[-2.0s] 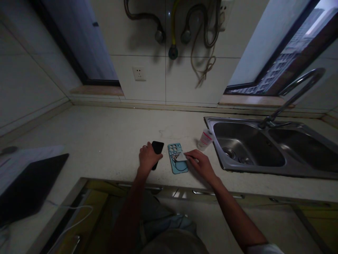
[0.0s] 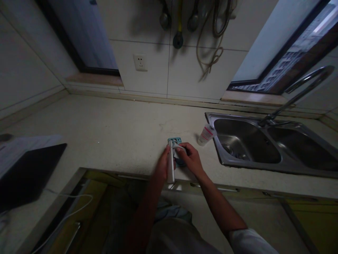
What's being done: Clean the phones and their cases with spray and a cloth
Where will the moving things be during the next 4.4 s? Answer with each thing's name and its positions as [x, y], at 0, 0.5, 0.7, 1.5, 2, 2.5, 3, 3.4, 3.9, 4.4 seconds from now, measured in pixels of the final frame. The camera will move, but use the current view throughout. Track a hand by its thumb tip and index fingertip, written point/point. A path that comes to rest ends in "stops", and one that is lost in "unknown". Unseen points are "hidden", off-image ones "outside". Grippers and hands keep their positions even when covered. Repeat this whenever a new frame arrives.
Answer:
white smartphone with black screen: hidden [160, 160] [163, 158] [160, 158] [165, 157] [173, 156] [171, 155] [172, 155] [172, 156] [169, 142]
teal cartoon phone case: [177, 150] [177, 150] [177, 150] [182, 151] [174, 156] [173, 156] [171, 156] [172, 156] [172, 157] [169, 144]
small white cloth: [177, 150] [188, 141] [189, 141] [189, 143] stops
right hand: [178, 150]/[177, 149] [189, 145]/[188, 137] [183, 151]/[182, 143] [187, 154]/[182, 147] [174, 158]/[172, 153] [176, 155]/[174, 150] [173, 156]/[172, 149] [174, 157]/[173, 148] [170, 161]/[171, 151] [173, 156]/[177, 149]

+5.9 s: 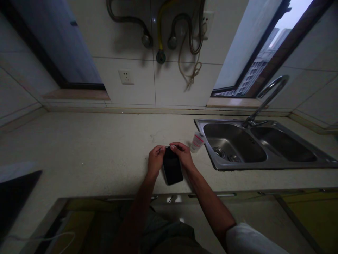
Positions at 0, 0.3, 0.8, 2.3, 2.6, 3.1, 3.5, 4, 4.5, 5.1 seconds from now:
white smartphone with black screen: [172, 166] [172, 163] [167, 159] [156, 161] [157, 160] [155, 162] [154, 164] [154, 164] [155, 161] [156, 162]
teal cartoon phone case: [172, 167] [172, 164] [167, 160] hidden hidden hidden hidden hidden hidden hidden
left hand: [166, 147]/[167, 150] [172, 156]/[169, 156] [167, 158]/[165, 159] [160, 163]/[150, 151] [163, 161]/[151, 149] [162, 160]/[147, 148] [144, 167]/[144, 162] [142, 168]/[141, 164] [163, 162]/[150, 150] [159, 160]/[149, 149]
right hand: [171, 147]/[170, 146] [175, 146]/[175, 145] [170, 158]/[169, 151] [198, 154]/[196, 150] [214, 147]/[215, 144] [210, 149]/[211, 146] [192, 162]/[190, 156] [174, 165]/[171, 162] [170, 168]/[167, 166] [170, 168]/[167, 166]

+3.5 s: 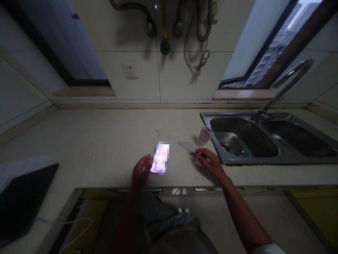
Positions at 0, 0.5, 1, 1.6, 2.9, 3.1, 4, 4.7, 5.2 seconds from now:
white smartphone with black screen: [160, 158] [160, 158] [161, 155] [162, 157] [159, 154] [161, 155] [164, 154] stops
left hand: [151, 161]/[150, 156] [149, 162]/[148, 158] [169, 156]/[156, 144] [166, 155]/[155, 144] [164, 151]/[158, 149] [163, 151]/[159, 150] [165, 149]/[162, 149] stops
right hand: [199, 156]/[196, 151] [181, 159]/[177, 156] [176, 162]/[173, 160] [176, 162]/[173, 160] [171, 170]/[167, 162] [169, 173]/[169, 165] [176, 175]/[175, 167] stops

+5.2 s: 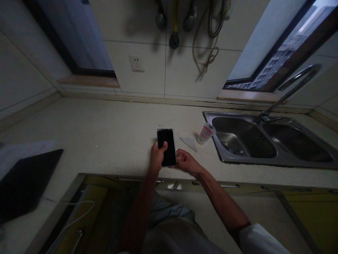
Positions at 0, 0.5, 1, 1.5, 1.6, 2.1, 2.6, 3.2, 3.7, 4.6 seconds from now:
white smartphone with black screen: [167, 147] [166, 148] [167, 150] [166, 147] [166, 147] [162, 150] [163, 155] [158, 153] [160, 154] [151, 153]
teal cartoon phone case: [167, 147] [167, 148] [168, 150] [169, 146] [169, 147] [163, 147] [165, 150] [183, 137] [172, 148] [169, 147]
right hand: [174, 166]/[176, 159] [176, 166]/[176, 160] [177, 168]/[177, 163] [178, 164]/[177, 160] [177, 166]/[175, 160] [173, 162]/[168, 152] [170, 162]/[166, 155] [200, 135]/[196, 140] [178, 153]/[178, 148] [202, 139]/[205, 135]

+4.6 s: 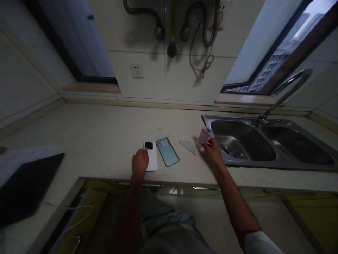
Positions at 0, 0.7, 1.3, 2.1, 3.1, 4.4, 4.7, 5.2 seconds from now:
small white cloth: [189, 146] [189, 146] [189, 146] [189, 146] [189, 146] [190, 145] [187, 145] [179, 149]
clear bottle with pink label: [205, 137] [213, 139] [206, 145] [201, 152] [227, 154] [220, 156] [220, 157] [217, 154]
left hand: [146, 149]/[147, 153] [153, 157]/[141, 151] [194, 152]/[188, 143] [183, 153]/[184, 148] [185, 144]/[184, 143] [183, 142]/[187, 141] [185, 143]/[184, 144] [172, 148]/[176, 147]
right hand: [201, 142]/[204, 138] [212, 140]/[212, 138] [208, 149]/[204, 141] [205, 149]/[204, 147] [236, 152]/[233, 150] [229, 154]/[226, 151] [229, 154]/[226, 152] [223, 153]/[220, 149]

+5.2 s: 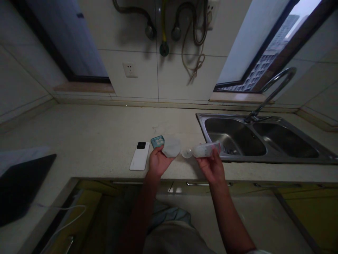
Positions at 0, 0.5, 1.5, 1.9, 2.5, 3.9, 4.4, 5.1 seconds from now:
small white cloth: [171, 147] [173, 156] [171, 161] [172, 164] [173, 166] [170, 169] [176, 171] [167, 160]
clear bottle with pink label: [206, 150] [218, 149] [196, 154] [192, 151] [194, 154] [196, 149] [195, 153] [202, 138]
left hand: [164, 146]/[169, 145] [170, 154]/[171, 150] [176, 167]/[173, 149] [170, 156]/[174, 152] [172, 160]/[172, 152] [175, 156]/[178, 157] [184, 158]/[181, 150] [167, 150]/[170, 150]
right hand: [213, 148]/[211, 145] [203, 154]/[211, 143] [183, 159]/[188, 148] [185, 156]/[187, 146] [187, 159]/[188, 148] [201, 146]/[198, 144] [191, 153]/[193, 147] [196, 138]/[198, 136]

